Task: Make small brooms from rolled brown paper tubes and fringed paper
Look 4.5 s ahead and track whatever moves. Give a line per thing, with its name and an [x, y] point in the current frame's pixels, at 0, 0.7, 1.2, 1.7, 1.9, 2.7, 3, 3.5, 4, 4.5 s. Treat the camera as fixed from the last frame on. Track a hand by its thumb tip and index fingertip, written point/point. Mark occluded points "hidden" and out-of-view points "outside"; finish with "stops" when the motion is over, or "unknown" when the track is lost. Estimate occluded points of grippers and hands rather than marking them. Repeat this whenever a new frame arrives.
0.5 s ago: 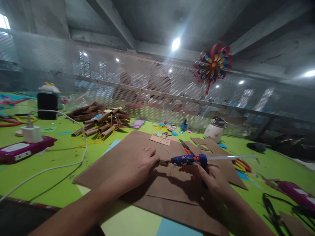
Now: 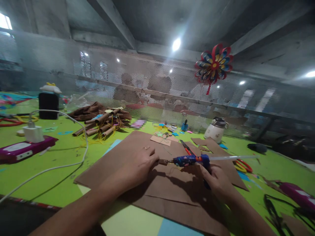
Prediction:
left hand: [155, 166]/[154, 166] [156, 167]/[156, 166] [154, 165]/[153, 168] [154, 164]/[157, 164] [156, 164]/[157, 164] [155, 166]/[158, 164] [157, 166]/[158, 164] [155, 162]/[160, 159] stops
right hand: [197, 165]/[198, 180] [197, 164]/[202, 180] [200, 163]/[199, 176] [196, 166]/[195, 179] [197, 164]/[198, 178] [196, 166]/[204, 177] [200, 163]/[202, 176] [203, 161]/[201, 175] [200, 164]/[203, 176] [199, 165]/[206, 177]

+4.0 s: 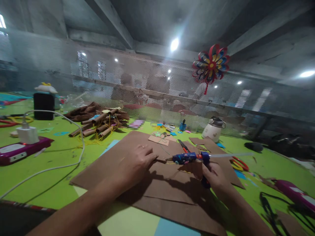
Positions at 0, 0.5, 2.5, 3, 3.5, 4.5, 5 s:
blue hot glue gun: [195, 157] [195, 157] hidden hidden hidden [205, 159] [205, 159]
small brown paper tube: [160, 161] [161, 161] [157, 152] [160, 148] [163, 157] [154, 177] [149, 183]
yellow string: [179, 170] [179, 170] [183, 170] [175, 177] [178, 178] [173, 181] [181, 187]
left hand: [151, 161]/[158, 158] [152, 160]/[159, 158] [155, 156]/[159, 151] [160, 153]/[158, 154] [160, 160]/[158, 163] [152, 180]/[148, 179] [154, 186]/[144, 182]

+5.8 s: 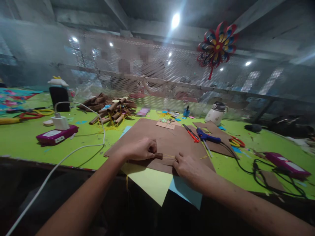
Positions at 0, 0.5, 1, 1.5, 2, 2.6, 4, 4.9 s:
brown paper sheet: [170, 144] [170, 144] [170, 144] [170, 148] [163, 156] stops
yellow string: [170, 157] [170, 159] [167, 159] [199, 157] [202, 156] stops
right hand: [181, 169]/[178, 171] [178, 167]/[179, 169] [174, 166]/[173, 169] [172, 164]/[170, 166] [172, 157]/[172, 161] [172, 156]/[171, 161] [167, 156]/[169, 159] [170, 158]/[168, 157]

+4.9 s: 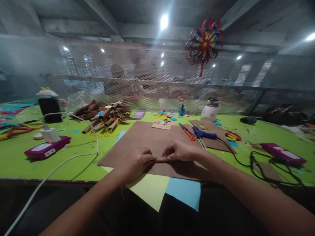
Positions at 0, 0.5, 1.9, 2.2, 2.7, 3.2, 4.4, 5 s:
left hand: [153, 161]/[155, 163] [155, 160]/[157, 163] [155, 156]/[155, 159] [156, 154]/[157, 159] [161, 157]/[160, 158] [159, 156]/[159, 157] [160, 155]/[160, 157] [158, 154]/[158, 159]
right hand: [165, 161]/[164, 160] [186, 163]/[181, 161] [166, 158]/[164, 162] [167, 158]/[165, 162] [168, 157]/[168, 159] [174, 158]/[175, 160] [175, 154]/[175, 160] [194, 150]/[189, 152]

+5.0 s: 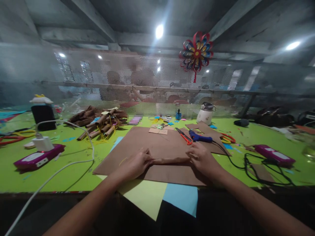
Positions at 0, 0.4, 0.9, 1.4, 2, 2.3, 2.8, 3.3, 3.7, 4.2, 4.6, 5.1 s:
brown paper sheet: [163, 161] [161, 161] [161, 162] [161, 161] [163, 161] [164, 160] [164, 159] [165, 159] [164, 158] [165, 157] [165, 155] [165, 154]
yellow string: [123, 161] [123, 161] [123, 161] [123, 161] [123, 161] [123, 161] [123, 161] [124, 159] [125, 158] [126, 157] [116, 187] [118, 186]
left hand: [156, 160]/[156, 164] [156, 160]/[156, 163] [155, 159]/[156, 162] [155, 159]/[156, 163] [156, 161]/[155, 165] [157, 159]/[155, 163] [156, 157]/[158, 158] [156, 156]/[155, 163] [155, 156]/[156, 161] [156, 157]/[155, 161] [157, 153]/[156, 159] [155, 152]/[155, 159]
right hand: [191, 154]/[186, 156] [175, 162]/[171, 161] [170, 163]/[171, 167] [173, 160]/[171, 163] [176, 159]/[178, 161] [178, 156]/[179, 162] [174, 160]/[177, 164] [178, 157]/[176, 159] [177, 154]/[180, 162] [176, 154]/[180, 160] [178, 154]/[176, 159] [178, 154]/[180, 160]

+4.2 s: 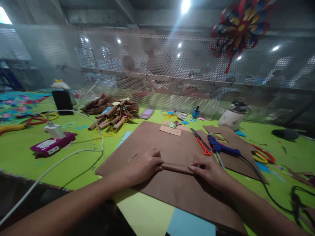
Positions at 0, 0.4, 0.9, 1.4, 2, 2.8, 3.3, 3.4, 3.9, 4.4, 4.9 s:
brown paper sheet: [174, 168] [174, 166] [175, 165] [175, 164] [175, 162] [177, 160] [176, 160] [177, 159] [176, 158] [175, 156] [175, 156]
yellow string: [130, 159] [116, 194] [118, 193] [117, 198] [116, 198] [119, 190] [119, 190] [119, 188] [119, 190] [119, 188] [120, 187]
left hand: [164, 167]/[162, 170] [166, 163]/[164, 168] [164, 161]/[162, 168] [163, 161]/[163, 164] [163, 158]/[165, 160] [164, 157]/[164, 160] [165, 156]/[163, 161] [165, 156]/[163, 160] [163, 154]/[161, 159] [163, 152]/[164, 155] [163, 153]/[165, 157]
right hand: [189, 167]/[192, 175] [192, 169]/[188, 173] [191, 168]/[192, 175] [192, 166]/[193, 173] [193, 164]/[195, 172] [195, 160]/[194, 168] [195, 164]/[192, 165] [195, 162]/[193, 166] [195, 159]/[194, 162] [191, 162]/[192, 165] [189, 160]/[191, 164]

